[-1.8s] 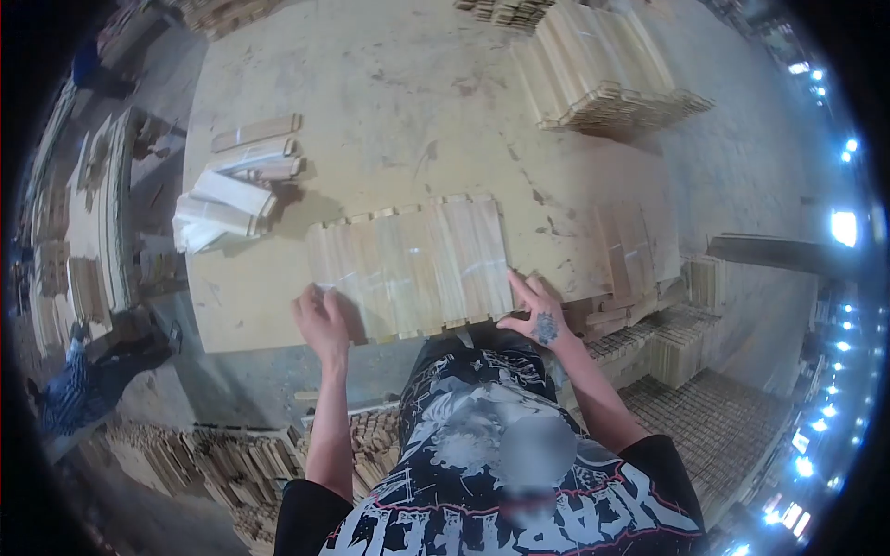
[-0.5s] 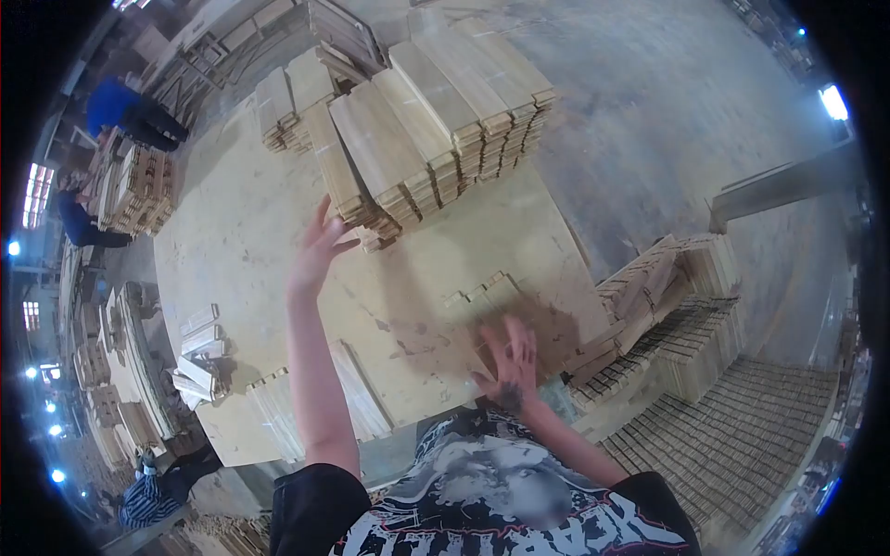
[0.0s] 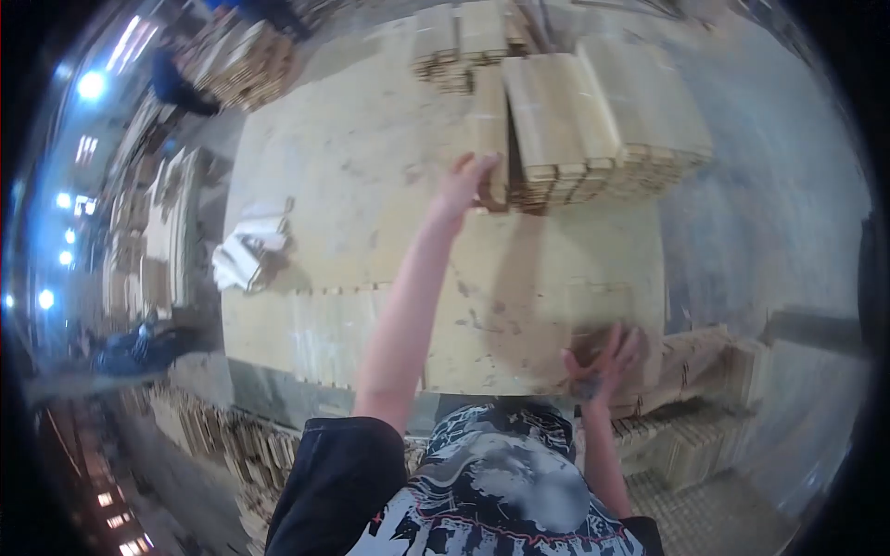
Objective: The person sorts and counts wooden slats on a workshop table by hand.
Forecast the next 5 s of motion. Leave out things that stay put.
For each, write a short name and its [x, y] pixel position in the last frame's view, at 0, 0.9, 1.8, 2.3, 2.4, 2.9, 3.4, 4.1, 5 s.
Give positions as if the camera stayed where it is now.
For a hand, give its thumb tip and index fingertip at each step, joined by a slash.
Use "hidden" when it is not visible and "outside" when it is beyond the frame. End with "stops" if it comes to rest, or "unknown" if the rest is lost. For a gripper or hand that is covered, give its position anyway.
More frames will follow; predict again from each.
small stack of wooden slats: [489, 132] [408, 282] [340, 203] stops
bundle of tan wooden slats: [331, 338] [331, 338] [331, 338] [331, 338] [331, 338] [333, 341] [369, 347] [590, 334] [580, 340]
left hand: [492, 156]/[472, 155] [404, 317]/[413, 308] [285, 326]/[293, 321] [338, 397]/[348, 399] [342, 391]/[353, 393] [336, 391]/[345, 396] [347, 385]/[357, 376] [539, 358]/[516, 343] [324, 383]/[333, 386]
right hand: [568, 355]/[622, 323] [483, 353]/[486, 337] [379, 397]/[389, 355] [347, 399]/[352, 385] [347, 409]/[353, 399] [345, 386]/[353, 382] [365, 409]/[373, 401] [621, 373]/[641, 352] [542, 351]/[550, 329]

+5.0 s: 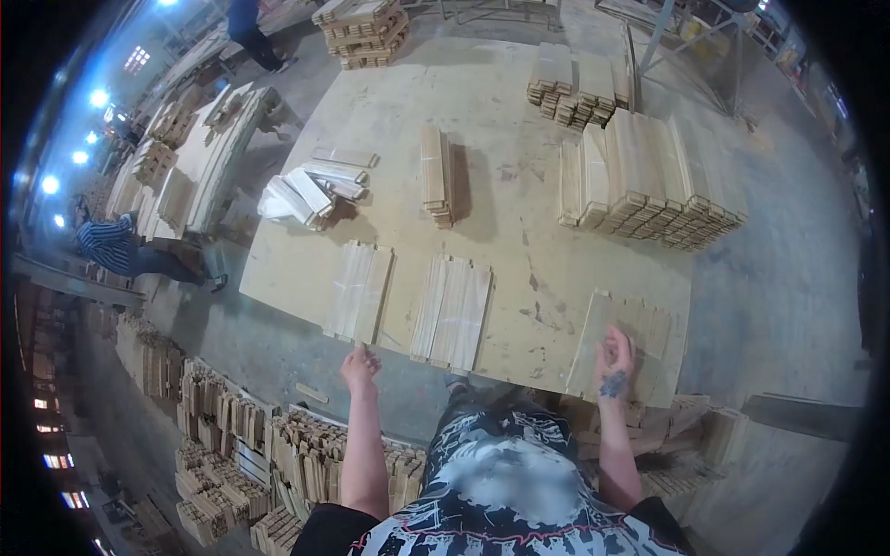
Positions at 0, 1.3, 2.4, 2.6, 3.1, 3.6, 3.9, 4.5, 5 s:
bundle of tan wooden slats: [626, 347] [623, 349] [623, 349] [623, 349] [623, 349] [623, 349] [623, 349] [593, 346] [553, 348]
tan wooden slat: hidden hidden hidden [433, 149] [541, 296] [549, 313] [570, 319] [537, 324] [498, 320]
tan wooden slat: hidden hidden hidden hidden [558, 324] [606, 349] [594, 334] hidden hidden
left hand: [356, 344]/[364, 350] [451, 314]/[437, 305] [455, 172]/[425, 149] [448, 174]/[427, 149] [529, 334]/[520, 302] [547, 342]/[533, 320] [577, 357]/[565, 343] [528, 343]/[523, 320] [486, 354]/[482, 334]
right hand: [600, 347]/[611, 327] [534, 349]/[543, 322] [498, 344]/[512, 330] [549, 364]/[560, 353] [559, 328]/[547, 326] [617, 354]/[594, 352] [589, 366]/[608, 335] [657, 370]/[672, 358] [622, 383]/[636, 369]

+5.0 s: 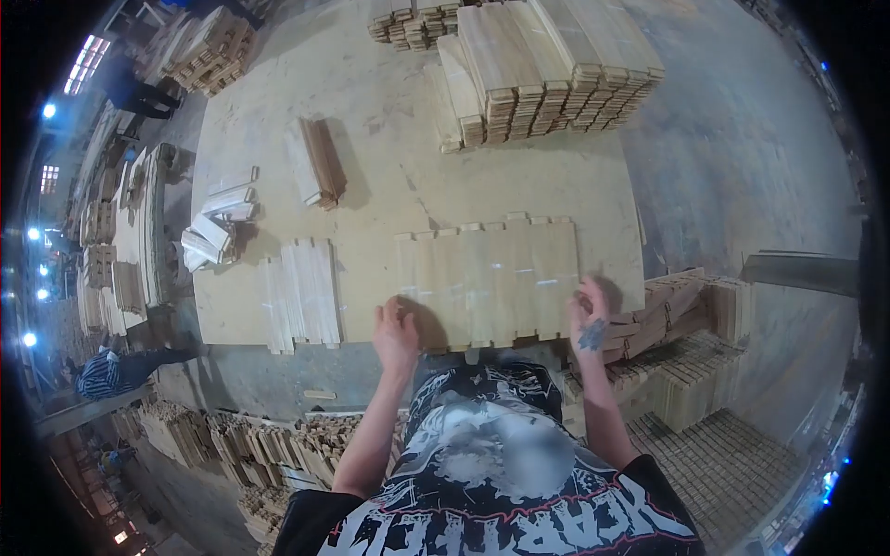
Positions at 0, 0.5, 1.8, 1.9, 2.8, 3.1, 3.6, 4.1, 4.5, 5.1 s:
bundle of tan wooden slats: [487, 284] [462, 299] [467, 298] [463, 300] [470, 310] [475, 313] [477, 315] [487, 325] [451, 354] [222, 323]
tan wooden slat: [406, 281] [378, 307] hidden hidden hidden hidden hidden hidden hidden hidden
left hand: [410, 317]/[397, 299] [383, 349]/[386, 355] [449, 359]/[442, 346] [457, 363]/[447, 344] [435, 301]/[485, 280] [428, 318]/[461, 262] [425, 268]/[442, 248] [424, 319]/[480, 286] [402, 415]/[412, 344] [222, 383]/[216, 336]
right hand: [573, 300]/[585, 279] [547, 331]/[552, 324] [470, 359]/[476, 349] [474, 360]/[477, 345] [464, 362]/[496, 310] [482, 351]/[535, 329] [531, 357]/[516, 337] [536, 354]/[520, 337] [439, 373]/[458, 333] [190, 327]/[217, 298]

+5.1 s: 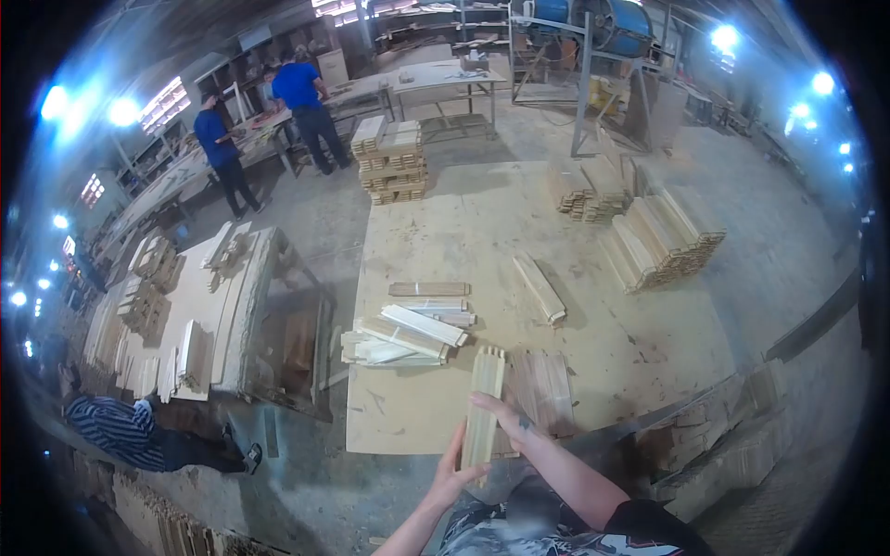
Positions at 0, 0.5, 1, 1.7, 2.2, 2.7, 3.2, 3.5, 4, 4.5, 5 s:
small stack of wooden slats: [538, 288] [538, 288] [538, 288] [538, 288] [538, 288] [538, 288] [549, 289] [606, 328] [608, 361] [615, 362] [590, 376]
bundle of tan wooden slats: [483, 407] [406, 246] [402, 122] [408, 124] [407, 128] [407, 128] [407, 128] [407, 128] [407, 128] [407, 128] hidden
left hand: [490, 469]/[463, 424] [413, 293]/[393, 263] [411, 140]/[391, 128] [426, 131]/[405, 117] [472, 201]/[460, 187] [545, 295]/[528, 292] [556, 301]/[537, 274] [617, 351]/[597, 324] [624, 392]/[606, 373] [623, 401]/[614, 378] [608, 404]/[594, 391]
right hand: [473, 397]/[485, 379] [517, 359]/[535, 339] [518, 373]/[529, 353] [518, 373]/[528, 349] [521, 369]/[532, 349] [634, 410]/[633, 399] [685, 396]/[686, 387] [679, 373]/[677, 364] [654, 385]/[657, 366] [650, 392]/[661, 362] [661, 392]/[663, 371]

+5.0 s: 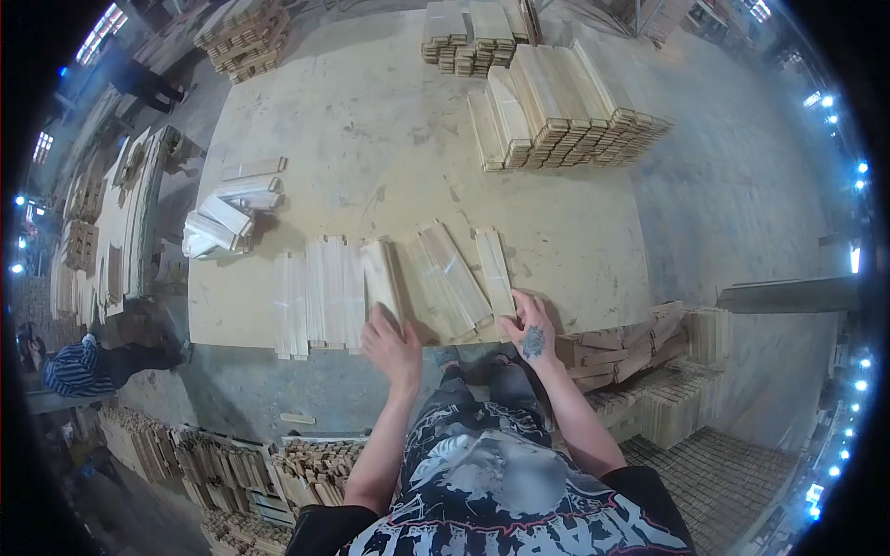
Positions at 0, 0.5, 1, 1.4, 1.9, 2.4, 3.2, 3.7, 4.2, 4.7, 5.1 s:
small stack of wooden slats: [382, 282] [438, 269] hidden hidden hidden hidden hidden hidden hidden hidden hidden
group of pale pinkish slats: [335, 292] [335, 292] [335, 292] [335, 292] [335, 292] [335, 292] [335, 292] [335, 292] [335, 292] [355, 291] [353, 290]
pair of pale wooden slats: [291, 304] [291, 304] [291, 304] [291, 304] [291, 304] [291, 304] [291, 304] [291, 304] [292, 295] [314, 299] [308, 308]
yellowish wooden slat: hidden hidden [381, 268] [372, 273] [372, 281] [372, 281] [373, 274] [381, 282] [391, 287] stops
left hand: [405, 323]/[377, 305] [434, 321]/[416, 297] [372, 311]/[369, 306] [377, 313]/[365, 304] [429, 302]/[408, 286] [403, 306]/[393, 290] [396, 304]/[377, 286] [385, 310]/[378, 289] [286, 293]/[270, 290] [298, 299]/[287, 295] [340, 317]/[342, 298]
right hand: [503, 322]/[514, 293] [514, 328]/[521, 298] [514, 325]/[522, 297] [514, 325]/[521, 297] [513, 325]/[521, 297] [514, 325]/[521, 297] [514, 325]/[521, 297] [514, 325]/[521, 296] [515, 325]/[522, 296] [516, 325]/[525, 296] [512, 345]/[516, 330]

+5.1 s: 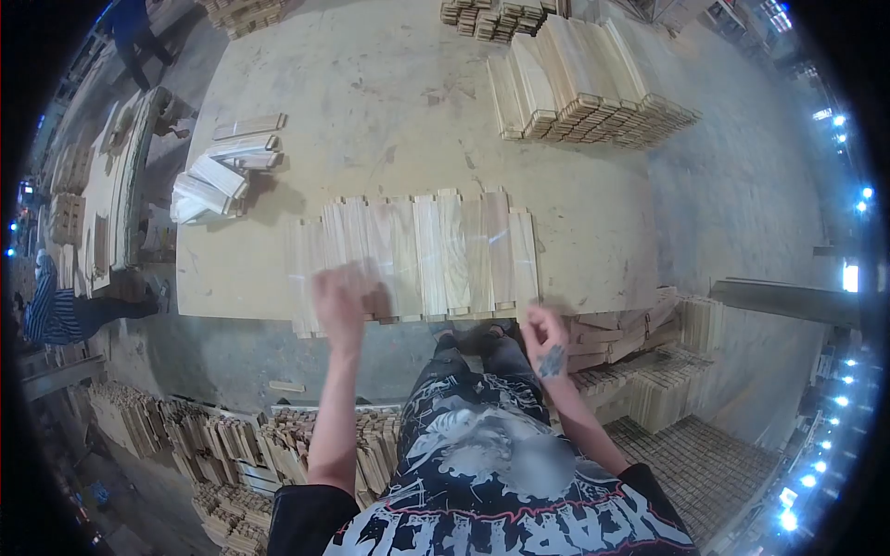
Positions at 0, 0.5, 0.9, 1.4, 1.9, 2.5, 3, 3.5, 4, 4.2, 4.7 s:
group of pale pinkish slats: [356, 253] [356, 253] [356, 253] [356, 253] [356, 253] [356, 253] [356, 253] [356, 253] [379, 257] [396, 262] [407, 257]
pair of pale wooden slats: [305, 275] [305, 275] [305, 275] [305, 275] [305, 275] [305, 275] [305, 275] [307, 273] [325, 267] [341, 273] [352, 282]
light wooden slat: [524, 261] [524, 261] [524, 261] [524, 261] [524, 261] [524, 261] [529, 258] [498, 253] [497, 254] [515, 261] [524, 264]
brownish wooden slat: [476, 256] [476, 256] [476, 250] [466, 242] [260, 269] stops
pinkish wooden slat: [499, 250] [499, 250] [499, 250] [499, 250] [496, 245] [477, 250] [249, 268] [242, 278] stops
left hand: [344, 288]/[347, 267] [471, 322]/[470, 319] [465, 298]/[470, 310] [457, 283]/[463, 292] [267, 316]/[275, 319] [411, 285]/[417, 280] [255, 293]/[240, 278] [288, 293]/[278, 288] [316, 275]/[302, 267] [331, 284]/[317, 274] [425, 302]/[425, 292]
right hand: [525, 323]/[530, 308] [488, 333]/[492, 317] [489, 316]/[485, 314] [489, 306]/[495, 297] [501, 304]/[513, 270] [505, 303]/[502, 286] [536, 302]/[554, 277] [497, 300]/[518, 271] [502, 299]/[513, 269] [519, 306]/[530, 278] [510, 329]/[500, 326]

